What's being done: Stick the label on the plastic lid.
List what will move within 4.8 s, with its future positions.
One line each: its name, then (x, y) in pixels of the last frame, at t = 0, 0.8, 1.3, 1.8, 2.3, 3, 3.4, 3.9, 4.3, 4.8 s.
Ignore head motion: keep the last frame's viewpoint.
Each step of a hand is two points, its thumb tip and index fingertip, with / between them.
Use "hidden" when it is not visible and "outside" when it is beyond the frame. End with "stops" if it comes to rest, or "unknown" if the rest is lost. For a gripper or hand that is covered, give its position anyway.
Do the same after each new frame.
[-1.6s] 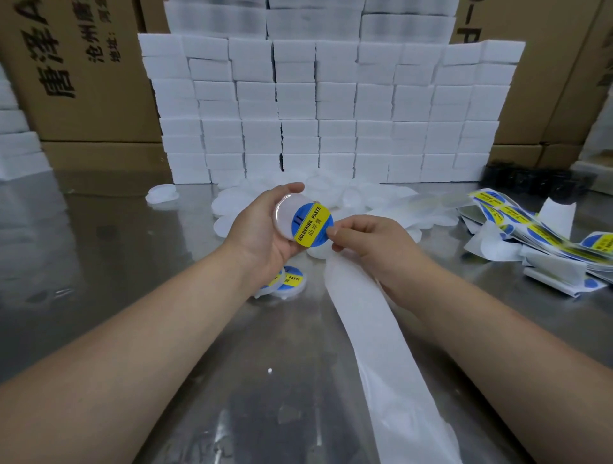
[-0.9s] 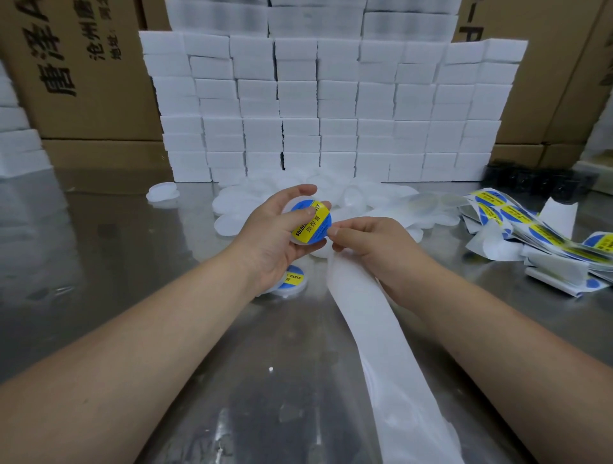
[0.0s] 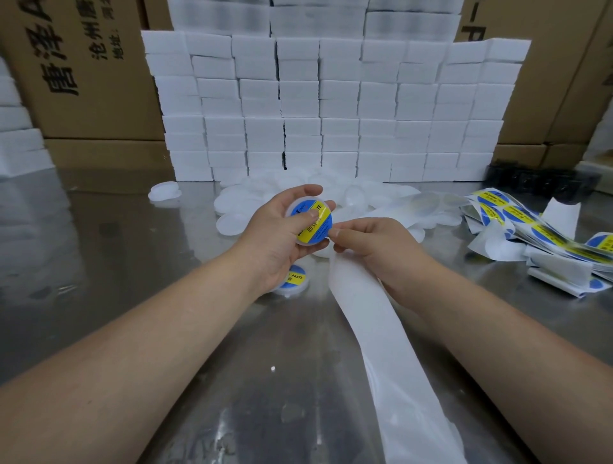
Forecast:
white plastic lid: (307, 219) (319, 223) (317, 242) (320, 287) stops
round blue and yellow label: (312, 221) (321, 223) (319, 242) (321, 283) stops
white plastic lid: hidden hidden hidden (328, 248) (327, 252) (302, 219) hidden hidden hidden (315, 257)
round blue and yellow label: hidden hidden hidden hidden hidden hidden hidden (354, 209) (340, 207) (351, 222)
long white label backing strip: (379, 335) (375, 336) (374, 341) (388, 337) (389, 324) (399, 317) (389, 317) (380, 318) (388, 313) (390, 320)
left hand: (318, 209)/(323, 187) (326, 200)/(336, 194) (326, 207)/(329, 221) (307, 250)/(326, 229) (307, 245)/(316, 259) (304, 214)/(307, 210) (321, 223)/(347, 217) (317, 224)/(345, 233) (329, 210)/(334, 209) (305, 249)/(317, 252)
right hand: (325, 229)/(319, 233) (324, 228)/(335, 246) (328, 226)/(336, 262) (356, 245)/(346, 249) (364, 239)/(362, 211) (360, 246)/(362, 243) (341, 236)/(331, 233) (353, 239)/(356, 235) (346, 246)/(330, 231) (359, 248)/(354, 246)

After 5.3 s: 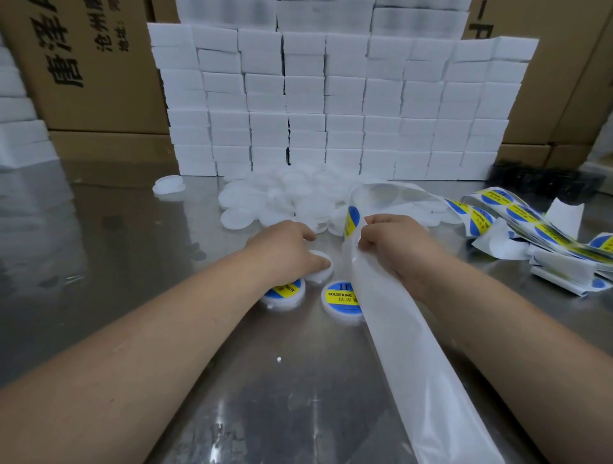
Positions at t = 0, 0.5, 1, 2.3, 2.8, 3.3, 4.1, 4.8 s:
white plastic lid: (319, 266) (320, 221) hidden hidden hidden hidden hidden hidden
round blue and yellow label: (351, 221) (344, 213) (339, 215) hidden hidden hidden (339, 204) (342, 211)
left hand: (328, 258)/(313, 232) (307, 207)/(332, 200) (351, 220)/(340, 218) (323, 206)/(324, 218) (331, 211)/(331, 229) (304, 205)/(308, 223) (321, 191)/(307, 198) (331, 215)/(307, 176)
right hand: (361, 246)/(352, 239) (351, 241)/(337, 235) (338, 238)/(334, 237) (357, 226)/(372, 193) (354, 240)/(344, 212) (355, 231)/(349, 204) (363, 198)/(351, 224) (357, 218)/(354, 227)

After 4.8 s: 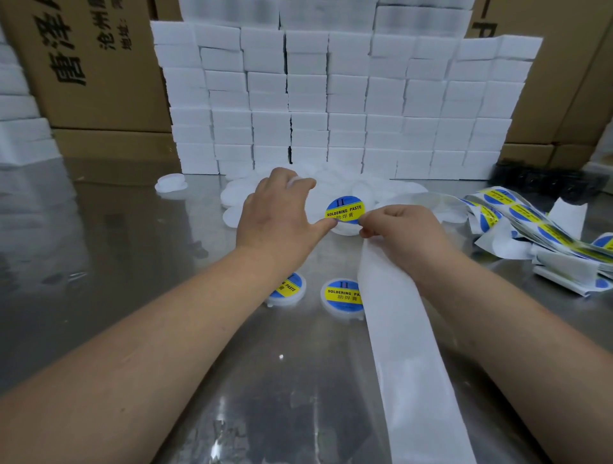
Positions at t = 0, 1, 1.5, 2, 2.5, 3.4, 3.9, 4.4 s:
white plastic lid: hidden (314, 217) (321, 216) (323, 216) (321, 217) (336, 221) (339, 227) (318, 267)
round blue and yellow label: (345, 209) (330, 213) (327, 214) (326, 216) (324, 216) (338, 221) (340, 226) (317, 264)
left hand: (333, 213)/(309, 175) (306, 195)/(325, 185) (323, 198)/(328, 180) (323, 202)/(328, 182) (320, 204)/(327, 181) (334, 220)/(344, 188) (342, 217)/(345, 197) (261, 211)/(272, 210)
right hand: (359, 217)/(357, 226) (342, 217)/(339, 222) (340, 219)/(334, 224) (339, 220)/(332, 225) (339, 221)/(330, 226) (341, 221)/(345, 234) (359, 203)/(355, 241) (358, 220)/(354, 241)

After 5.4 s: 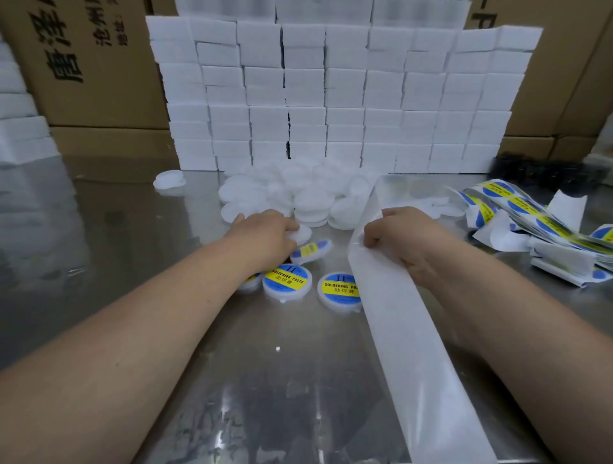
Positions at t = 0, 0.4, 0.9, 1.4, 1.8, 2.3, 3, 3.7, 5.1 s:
white plastic lid: hidden hidden (310, 202) (326, 212) (319, 208) (320, 217) (266, 189) (286, 194) hidden
round blue and yellow label: hidden (373, 190) (357, 177) (346, 188) (337, 197) (348, 207) (294, 181) (320, 183) (344, 196)
left hand: (291, 238)/(298, 219) (289, 209)/(291, 203) (312, 198)/(307, 201) (336, 209)/(341, 193) (342, 201)/(332, 198) (349, 214)/(339, 211) (285, 174)/(284, 189) (308, 176)/(300, 190) (269, 163)/(282, 180)
right hand: (366, 244)/(368, 236) (363, 236)/(368, 235) (357, 228)/(351, 219) (336, 213)/(328, 215) (342, 211)/(328, 214) (350, 217)/(335, 225) (350, 210)/(362, 227) (376, 207)/(347, 201) (361, 191)/(356, 208)

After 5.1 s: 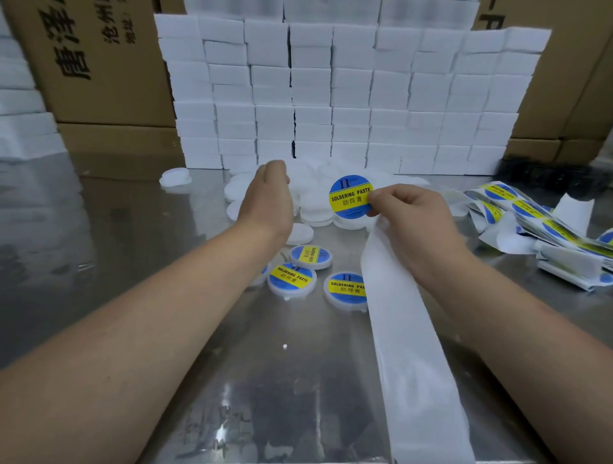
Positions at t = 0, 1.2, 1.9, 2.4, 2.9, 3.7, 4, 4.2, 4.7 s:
white plastic lid: hidden (322, 206) (323, 206) (318, 206) (334, 212) (335, 285) stops
round blue and yellow label: (351, 196) (327, 204) (326, 205) (321, 206) (335, 212) (335, 282) stops
long white label backing strip: (397, 311) (393, 314) (393, 314) (388, 314) (392, 314) (393, 314) (397, 311) (402, 311) (411, 312)
left hand: (277, 162)/(290, 179) (318, 184)/(329, 176) (327, 190)/(330, 176) (320, 188)/(322, 171) (334, 187)/(346, 173) (287, 205)/(301, 207) (298, 226)/(296, 240) (299, 236)/(291, 244) (298, 217)/(291, 185)
right hand: (368, 191)/(364, 208) (341, 210)/(337, 218) (342, 211)/(339, 220) (337, 214)/(327, 217) (345, 204)/(349, 226) (357, 223)/(346, 215) (378, 212)/(371, 169) (369, 214)/(391, 186) (372, 233)/(380, 228)

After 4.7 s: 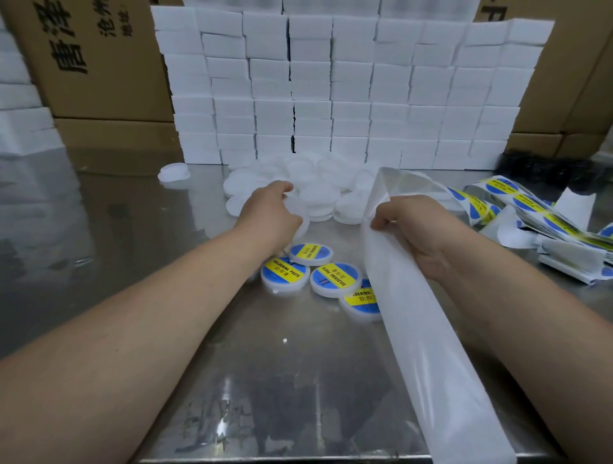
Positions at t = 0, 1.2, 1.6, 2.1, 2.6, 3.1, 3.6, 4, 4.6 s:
white plastic lid: (297, 216) (341, 217) (339, 215) (333, 205) (340, 223) (333, 203) (327, 206) (318, 205) hidden
round blue and yellow label: hidden hidden (379, 186) (373, 184) (368, 183) (357, 190) (353, 195) stops
long white label backing strip: (412, 306) (422, 307) (424, 308) (415, 305) (391, 307) (392, 308) stops
left hand: (297, 212)/(290, 179) (353, 209)/(362, 191) (354, 213)/(364, 188) (363, 194)/(350, 185) (360, 219)/(362, 222) (357, 196)/(355, 184) (361, 198)/(352, 205) (338, 194)/(343, 204) (349, 191)/(341, 216)
right hand: (372, 227)/(380, 222) (357, 176)/(355, 193) (366, 201)/(383, 202) (375, 166)/(357, 190) (362, 211)/(358, 213) (355, 201)/(363, 210) (363, 207)/(347, 217) (368, 203)/(344, 192) (364, 209)/(347, 210)

